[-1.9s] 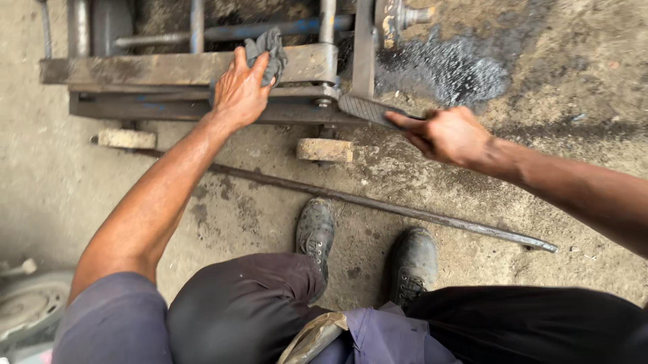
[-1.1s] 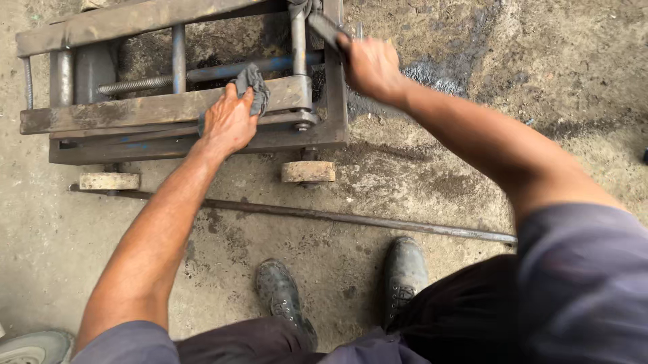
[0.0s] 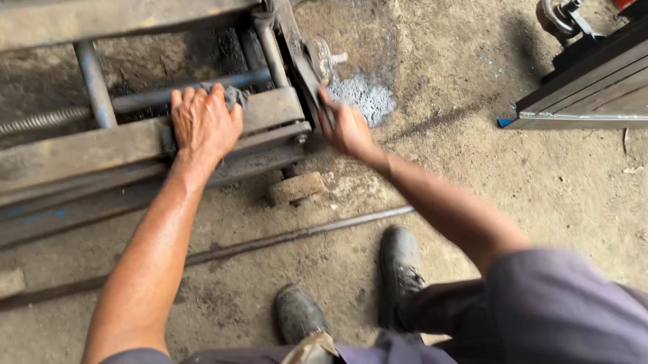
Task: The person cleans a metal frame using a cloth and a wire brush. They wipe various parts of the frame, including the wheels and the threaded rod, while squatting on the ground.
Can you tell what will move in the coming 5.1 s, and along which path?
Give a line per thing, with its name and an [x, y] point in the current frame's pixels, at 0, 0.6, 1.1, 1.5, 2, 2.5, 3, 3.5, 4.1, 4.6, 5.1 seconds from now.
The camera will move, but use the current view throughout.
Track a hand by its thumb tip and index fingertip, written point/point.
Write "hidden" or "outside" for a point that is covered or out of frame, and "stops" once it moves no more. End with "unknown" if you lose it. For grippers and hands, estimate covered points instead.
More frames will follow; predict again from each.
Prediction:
gray cloth: [225, 95] [227, 94] [226, 97] [226, 97] [224, 96] [217, 97] [206, 101] [195, 98] [210, 97] [220, 95] [226, 89]
dark-handled wire brush: [312, 85] [316, 91] [309, 73] [302, 57] [316, 92] [355, 140] [327, 118] [317, 119] [316, 166] [325, 172] [381, 103]
left hand: [237, 105]/[217, 95] [235, 103]/[216, 93] [233, 105]/[216, 95] [231, 106]/[214, 96] [229, 104]/[213, 94] [219, 100]/[203, 92] [209, 106]/[193, 97] [198, 104]/[181, 89] [213, 101]/[196, 86] [227, 105]/[209, 90] [236, 100]/[215, 84]
right hand: [318, 102]/[315, 77] [313, 109]/[317, 80] [313, 84]/[312, 59] [297, 61]/[305, 41] [319, 118]/[320, 94] [353, 159]/[358, 139] [331, 128]/[328, 114] [322, 128]/[320, 114] [318, 164]/[307, 162] [328, 164]/[327, 168] [395, 121]/[400, 110]

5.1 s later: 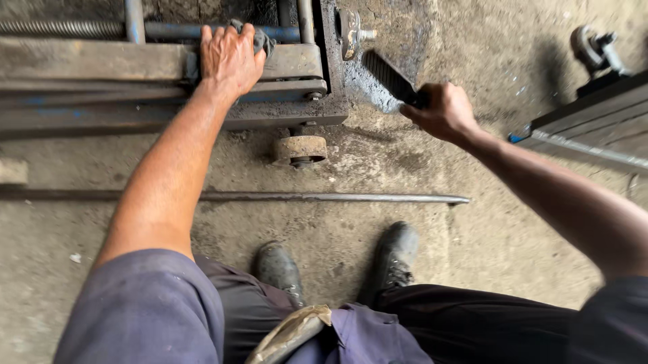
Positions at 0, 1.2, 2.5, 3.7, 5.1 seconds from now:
gray cloth: [255, 39] [260, 44] [259, 40] [234, 45] [160, 19]
dark-handled wire brush: [399, 84] [338, 129] [356, 127] [335, 131] [360, 112]
left hand: [262, 52]/[245, 32] [265, 52]/[248, 31] [264, 50]/[247, 26] [233, 55]/[217, 31] [144, 2]/outside
right hand: [409, 105]/[416, 95] [367, 128]/[366, 130] [375, 126]/[373, 126] [364, 130]/[369, 130] [378, 111]/[386, 122]

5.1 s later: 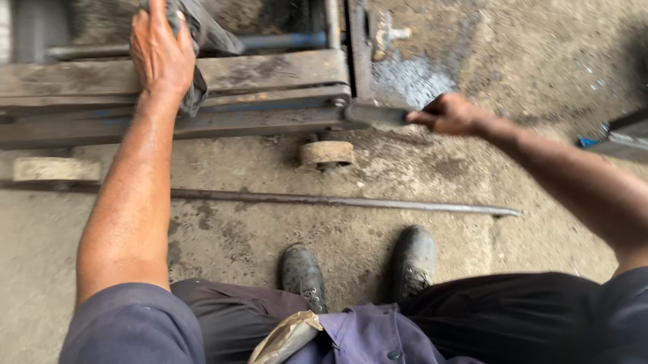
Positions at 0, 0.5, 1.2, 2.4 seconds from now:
gray cloth: [197, 35] [319, 0] [237, 59] [238, 59]
dark-handled wire brush: [390, 115] [388, 121] [364, 123] [456, 101]
left hand: [183, 21]/[169, 8] outside [236, 74]/[230, 49] [233, 75]/[228, 51]
right hand: [409, 114]/[419, 125] [406, 124]/[421, 137] [381, 127]/[392, 149] [466, 106]/[483, 129]

